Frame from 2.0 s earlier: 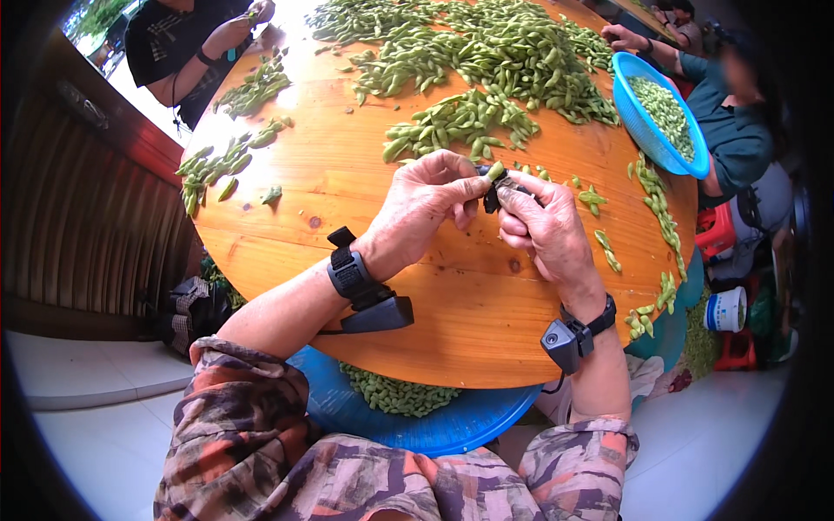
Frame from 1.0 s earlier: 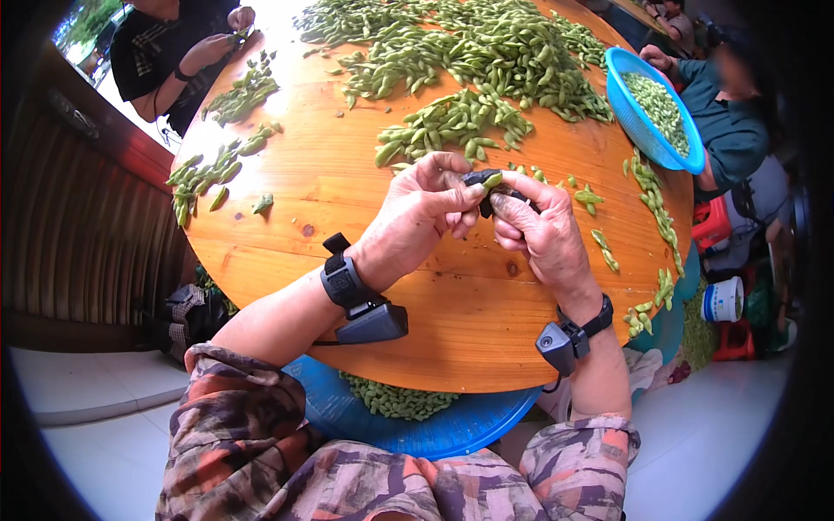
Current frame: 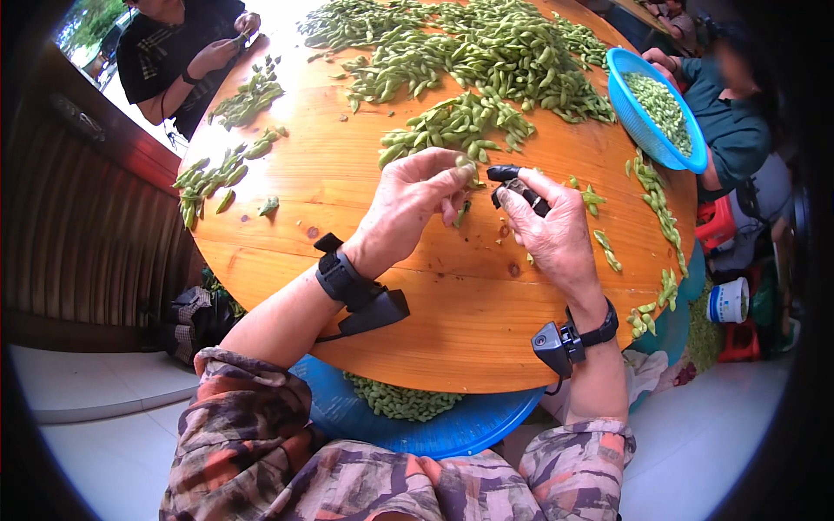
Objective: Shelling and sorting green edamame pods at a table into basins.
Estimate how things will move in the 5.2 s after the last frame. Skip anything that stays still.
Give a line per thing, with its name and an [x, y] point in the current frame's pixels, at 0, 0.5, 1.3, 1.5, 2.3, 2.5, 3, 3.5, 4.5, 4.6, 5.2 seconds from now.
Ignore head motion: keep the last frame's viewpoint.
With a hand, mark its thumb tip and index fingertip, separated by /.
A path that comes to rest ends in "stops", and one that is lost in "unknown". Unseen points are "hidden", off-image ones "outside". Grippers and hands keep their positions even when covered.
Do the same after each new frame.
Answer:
green edamame pod: [465, 165] [478, 184] [473, 196] [475, 194] [522, 194] hidden hidden hidden hidden hidden hidden
green edamame pod: hidden hidden hidden hidden hidden hidden hidden [499, 174] [505, 181] [502, 181] [487, 189]
left hand: [465, 174]/[474, 167] [465, 177]/[481, 182] [473, 192]/[488, 194] [469, 186]/[480, 192] [481, 211]/[493, 218] [475, 377]/[487, 380] [454, 184]/[465, 172] [488, 182]/[489, 186] [491, 189]/[490, 191] [494, 194]/[491, 195] [481, 177]/[487, 195]
right hand: [498, 202]/[494, 183] [496, 198]/[493, 169] [489, 209]/[482, 177] [493, 202]/[483, 174] [537, 193]/[526, 183] [549, 178]/[552, 180] [539, 179]/[533, 164] [516, 179]/[496, 167] [514, 188]/[495, 178] [512, 188]/[494, 178] [501, 192]/[489, 186]

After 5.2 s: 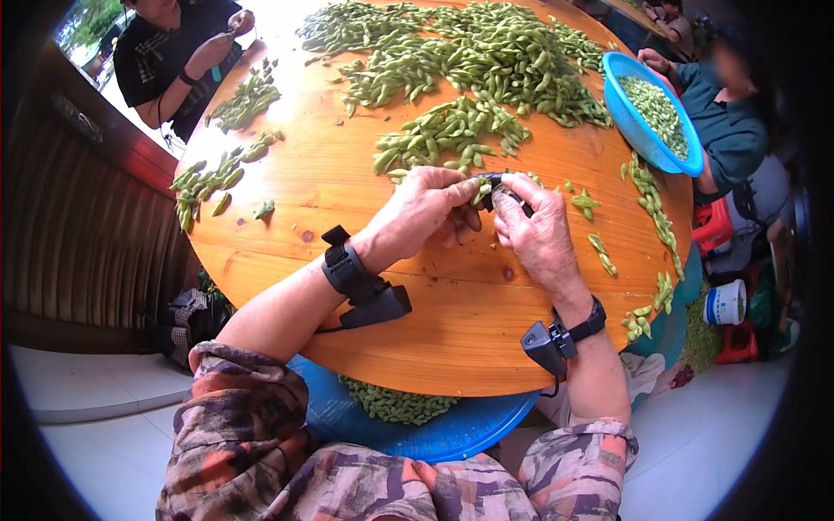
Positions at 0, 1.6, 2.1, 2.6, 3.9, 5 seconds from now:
green edamame pod: hidden hidden [481, 170] [497, 168] [486, 188] [478, 194]
left hand: [475, 182]/[481, 199] [452, 244]/[458, 243] [473, 180]/[473, 164] [490, 180]/[483, 178] [488, 193]/[490, 188] [478, 185]/[490, 176]
right hand: [495, 196]/[483, 190] [544, 184]/[540, 159] [524, 190]/[522, 179] [508, 185]/[492, 183] [501, 204]/[492, 196] [507, 192]/[503, 177]

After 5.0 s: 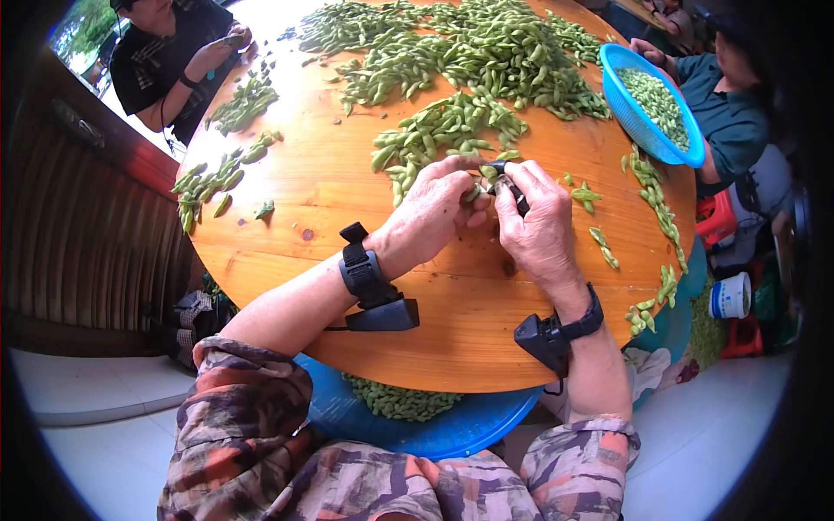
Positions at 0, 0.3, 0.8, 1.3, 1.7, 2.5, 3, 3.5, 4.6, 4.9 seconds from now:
green edamame pod: [477, 189] [494, 187] [522, 165] [501, 198] [509, 198] hidden hidden hidden hidden hidden
green edamame pod: hidden hidden hidden hidden hidden [486, 152] [499, 168] [497, 169] [484, 181] [507, 174]
left hand: [477, 180]/[489, 171] [480, 177]/[487, 179] [483, 197]/[493, 197] [493, 191]/[498, 186] [482, 186]/[490, 189] [485, 165]/[481, 165] [496, 179]/[487, 175] [491, 180]/[477, 177] [481, 190]/[485, 169] [466, 182]/[478, 165]
right hand: [506, 186]/[502, 171] [531, 177]/[527, 158] [538, 176]/[535, 164] [510, 189]/[508, 164] [532, 192]/[523, 173] [553, 183]/[556, 170] [512, 183]/[493, 177] [510, 183]/[492, 180] [502, 192]/[494, 188] [522, 178]/[518, 169]

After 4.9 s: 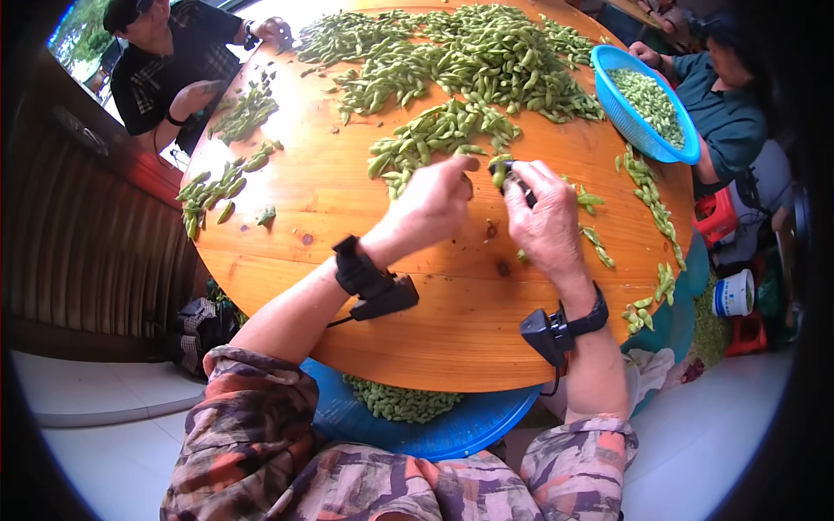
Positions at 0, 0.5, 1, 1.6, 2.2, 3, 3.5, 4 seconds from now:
green edamame pod: hidden hidden [496, 173] [500, 185] [495, 192] [518, 173] hidden hidden
left hand: [460, 186]/[472, 170] [449, 158]/[444, 158] [483, 179]/[485, 180] [490, 189]/[491, 193] [497, 196]/[483, 207] [480, 173]/[489, 197] [470, 335]/[486, 338] [467, 144]/[480, 136]
right hand: [514, 181]/[510, 172] [534, 193]/[531, 190] [510, 180]/[494, 169] [518, 186]/[496, 175] [508, 198]/[497, 198] [536, 177]/[529, 170] [541, 190]/[535, 179] [538, 180]/[531, 170]

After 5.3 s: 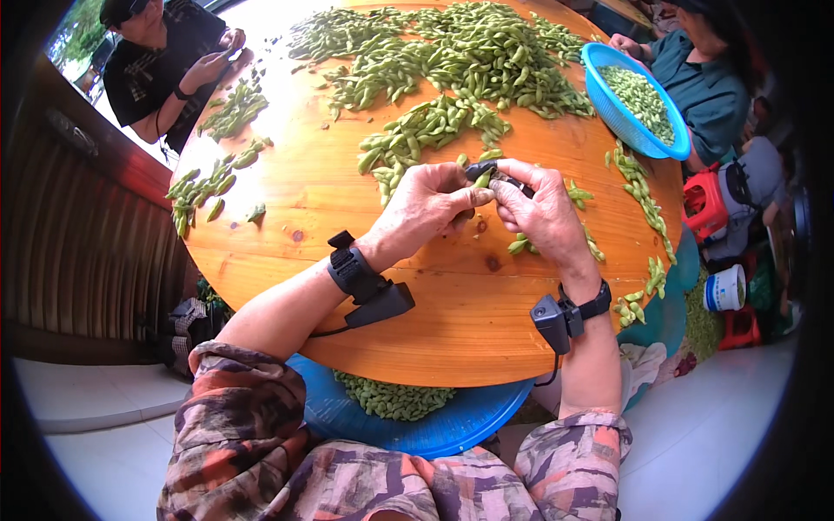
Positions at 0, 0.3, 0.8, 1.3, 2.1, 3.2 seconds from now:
left hand: [483, 190]/[476, 203] [473, 180]/[469, 184] [466, 180]/[485, 180] [466, 179]/[467, 177] [472, 190]/[462, 190] [465, 182]/[478, 180]

